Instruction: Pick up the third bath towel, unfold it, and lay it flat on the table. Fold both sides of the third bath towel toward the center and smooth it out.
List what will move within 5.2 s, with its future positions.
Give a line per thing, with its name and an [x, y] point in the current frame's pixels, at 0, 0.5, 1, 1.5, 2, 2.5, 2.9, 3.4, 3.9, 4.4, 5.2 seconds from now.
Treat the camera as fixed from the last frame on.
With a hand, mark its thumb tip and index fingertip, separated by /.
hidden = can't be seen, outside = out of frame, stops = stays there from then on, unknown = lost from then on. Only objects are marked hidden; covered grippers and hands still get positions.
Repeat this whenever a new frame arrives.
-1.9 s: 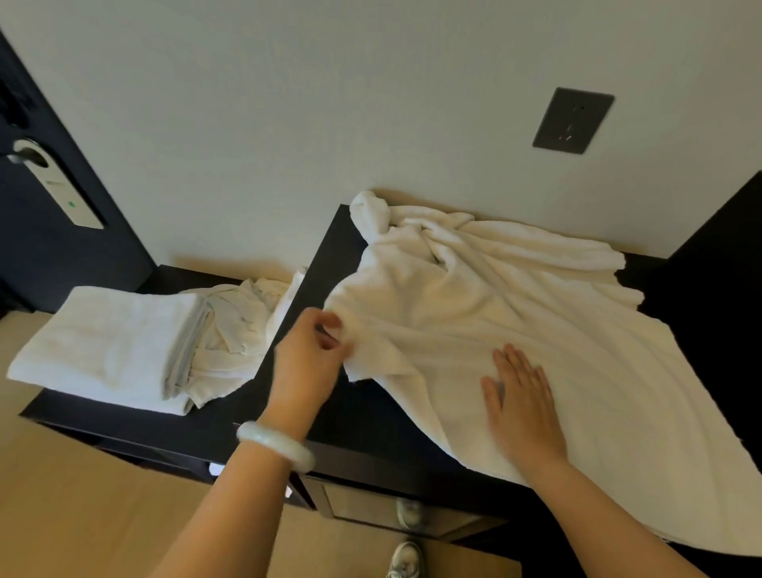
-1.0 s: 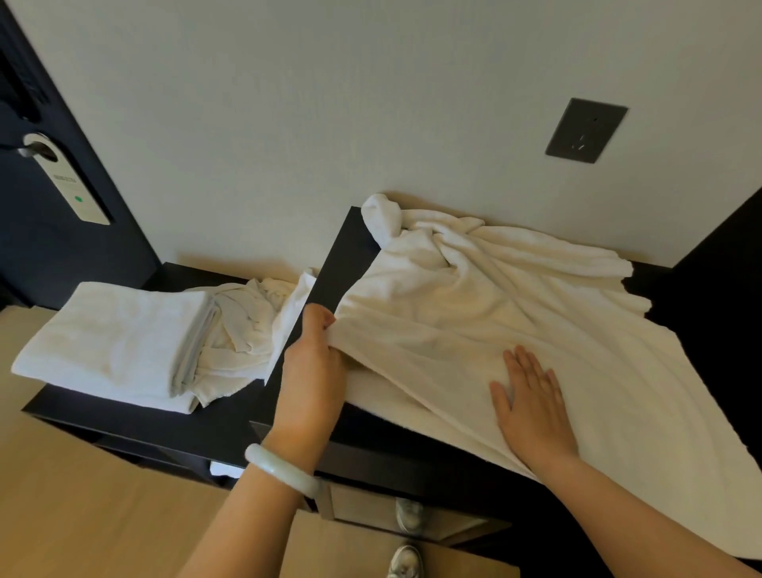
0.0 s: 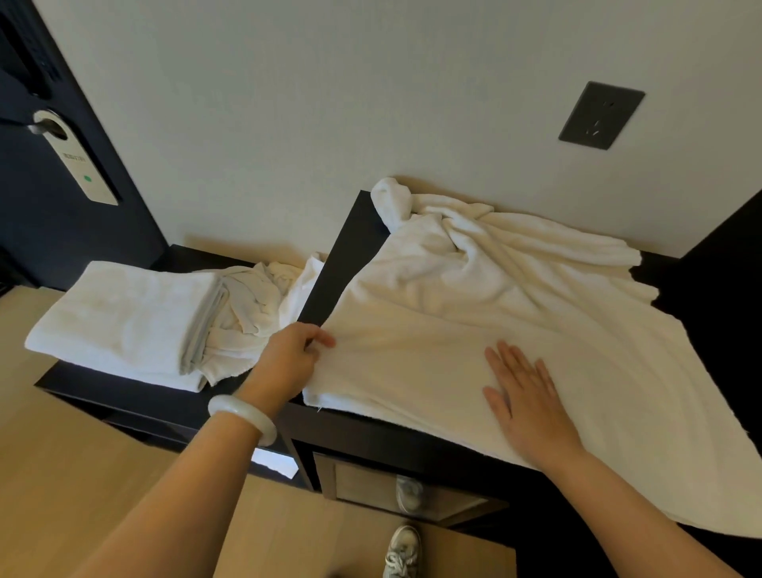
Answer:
white bath towel: [530, 346] [528, 346] [521, 350] [498, 358] [487, 357] [487, 353] [483, 357] [492, 339] [493, 324] [498, 329] [499, 332]
left hand: [313, 346]/[336, 342] [383, 427]/[389, 371] [400, 359]/[397, 320] [331, 323]/[316, 308] [330, 282]/[333, 295] [357, 280]/[339, 271] [419, 341]/[405, 310] [472, 309]/[448, 288] [495, 303]/[466, 298] [528, 323]/[507, 316] [512, 341]/[501, 319]
right hand: [491, 386]/[492, 346] [475, 415]/[486, 365] [458, 368]/[469, 329] [503, 349]/[507, 324] [493, 348]/[498, 313] [495, 345]/[498, 312] [495, 367]/[504, 334] [553, 328]/[564, 299] [665, 364]/[681, 359] [678, 357]/[679, 360] [648, 338]/[657, 320]

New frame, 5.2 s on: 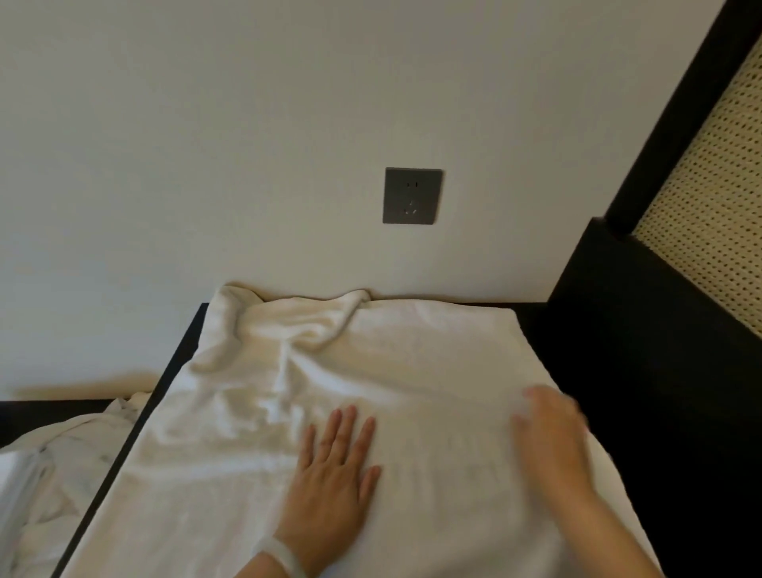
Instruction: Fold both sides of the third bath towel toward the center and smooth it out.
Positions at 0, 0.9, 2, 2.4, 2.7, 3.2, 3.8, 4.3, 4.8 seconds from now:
white bath towel: [363, 459] [353, 434] [351, 398] [328, 392] [321, 389] [322, 383] [316, 394] [326, 399] [360, 411]
left hand: [372, 474]/[365, 438] [250, 412]/[238, 373] [226, 354]/[213, 333] [210, 328]/[220, 323] [212, 337]/[213, 329] [198, 309]/[206, 305] [194, 327]/[199, 320] [280, 341]/[268, 315] [359, 382]/[354, 363]
right hand: [522, 421]/[527, 395] [389, 394]/[395, 359] [378, 325]/[370, 324] [357, 330]/[375, 330] [357, 337]/[370, 329] [349, 320]/[368, 312] [333, 322]/[326, 319] [318, 360]/[320, 338] [472, 354]/[482, 332]

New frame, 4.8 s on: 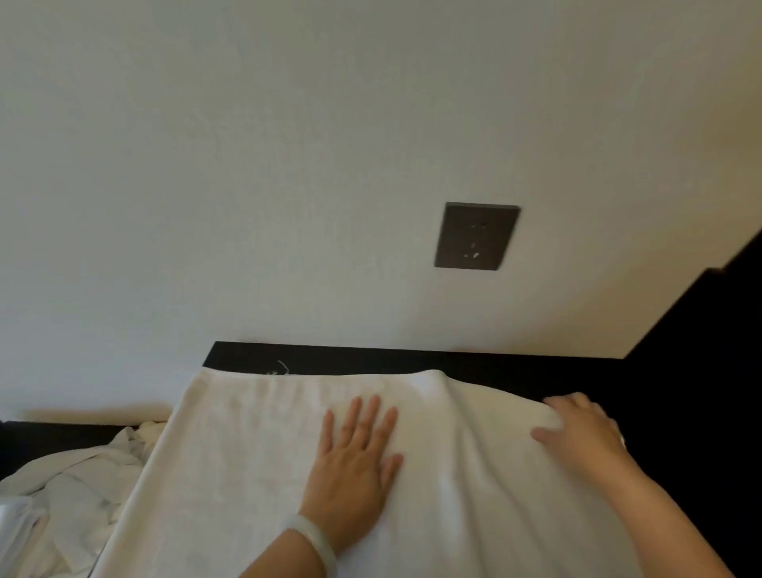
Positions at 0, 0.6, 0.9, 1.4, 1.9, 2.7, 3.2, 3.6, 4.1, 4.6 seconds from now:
white bath towel: [393, 495] [366, 547] [366, 537] [415, 485] [412, 465] [410, 454] [406, 458] [402, 460] [401, 469] [390, 488]
left hand: [394, 465]/[386, 431] [481, 522]/[489, 471] [473, 517]/[479, 469] [450, 436]/[442, 390] [448, 422]/[444, 397] [420, 369]/[411, 376] [416, 374]/[404, 380] [416, 372]/[405, 371] [378, 394]/[366, 360] [271, 407]/[264, 371]
right hand: [532, 426]/[543, 395] [561, 550]/[545, 534] [546, 571]/[560, 547] [577, 382]/[588, 380] [577, 385]/[587, 392] [583, 389]/[596, 389] [575, 377]/[585, 381] [571, 376]/[586, 367] [514, 393]/[533, 362] [395, 433]/[405, 389]

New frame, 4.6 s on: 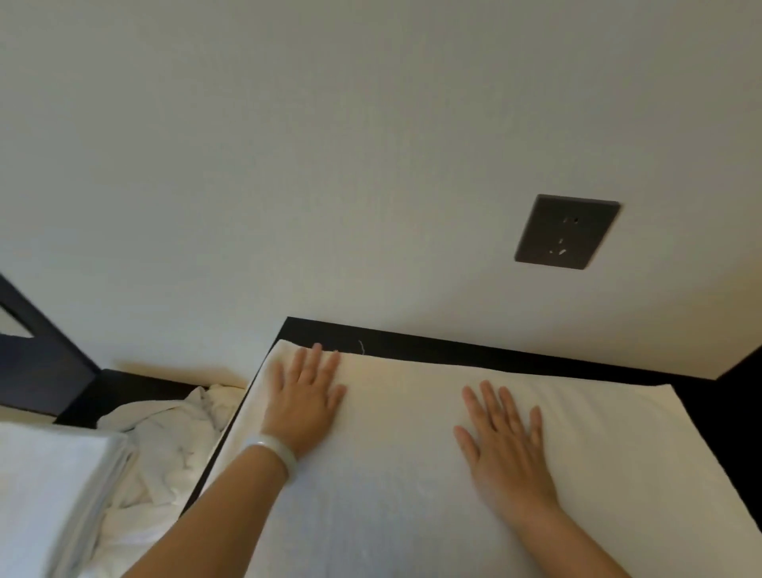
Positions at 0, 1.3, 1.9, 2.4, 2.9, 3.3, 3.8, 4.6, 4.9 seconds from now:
white bath towel: [452, 477] [469, 525] [462, 554] outside outside [446, 575] [441, 577] outside [463, 569]
left hand: [342, 383]/[335, 348] [435, 474]/[432, 419] [331, 442]/[318, 402] [258, 471]/[251, 429] [324, 553]/[318, 473] outside/[483, 532] outside/[473, 516] outside/[315, 556] [322, 539]/[327, 460]
right hand: [461, 425]/[472, 383] [639, 412]/[653, 385] [502, 467]/[512, 420] [418, 526]/[431, 465] [509, 552]/[530, 492] outside/[593, 533] outside/[668, 530] outside/[542, 550] [505, 528]/[529, 472]

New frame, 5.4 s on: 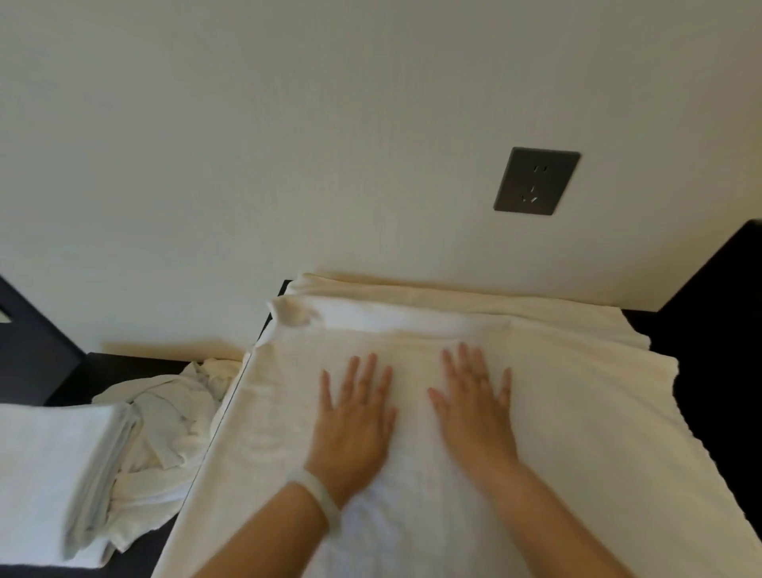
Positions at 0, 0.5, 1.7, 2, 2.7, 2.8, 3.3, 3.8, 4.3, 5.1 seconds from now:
white bath towel: [458, 435] [462, 456] [461, 484] [449, 481] [449, 479] [450, 489] [456, 501] [460, 477] [446, 474] [468, 475]
left hand: [391, 410]/[385, 378] [322, 427]/[315, 382] [408, 452]/[410, 403] [455, 479]/[443, 439] [458, 477]/[441, 436] [457, 478]/[444, 429] [382, 524]/[363, 445] [416, 432]/[398, 389] [467, 512]/[458, 451] [428, 539]/[426, 486]
right hand: [432, 389]/[446, 357] [383, 456]/[399, 421] [437, 441]/[447, 398] [526, 467]/[533, 418] [606, 504]/[624, 454] [584, 530]/[591, 470] [564, 516]/[577, 458] [501, 428]/[515, 384] [583, 497]/[610, 452] [485, 497]/[495, 445]

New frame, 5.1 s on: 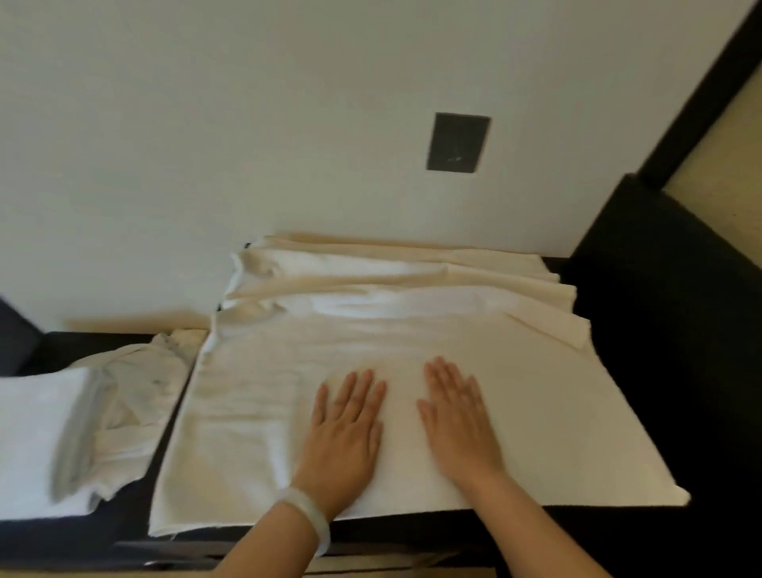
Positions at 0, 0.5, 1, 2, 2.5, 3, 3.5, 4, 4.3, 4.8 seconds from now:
white bath towel: [411, 381] [411, 377] [413, 379] [413, 358] [405, 348] [390, 383] [393, 370] [393, 384] [381, 334] [381, 305]
left hand: [378, 427]/[378, 395] [273, 429]/[264, 382] [199, 453]/[170, 426] [194, 417]/[193, 384] [221, 373]/[227, 386] [178, 351]/[198, 359] [232, 350]/[221, 360] [215, 378]/[211, 400] [194, 314]/[191, 331] [230, 280]/[228, 292]
right hand: [424, 397]/[433, 359] [427, 397]/[435, 360] [428, 397]/[435, 361] [432, 452]/[415, 417] [468, 387]/[470, 401] [477, 364]/[489, 383] [439, 361]/[444, 336] [469, 388]/[478, 390] [495, 312]/[507, 325] [438, 291]/[443, 291]

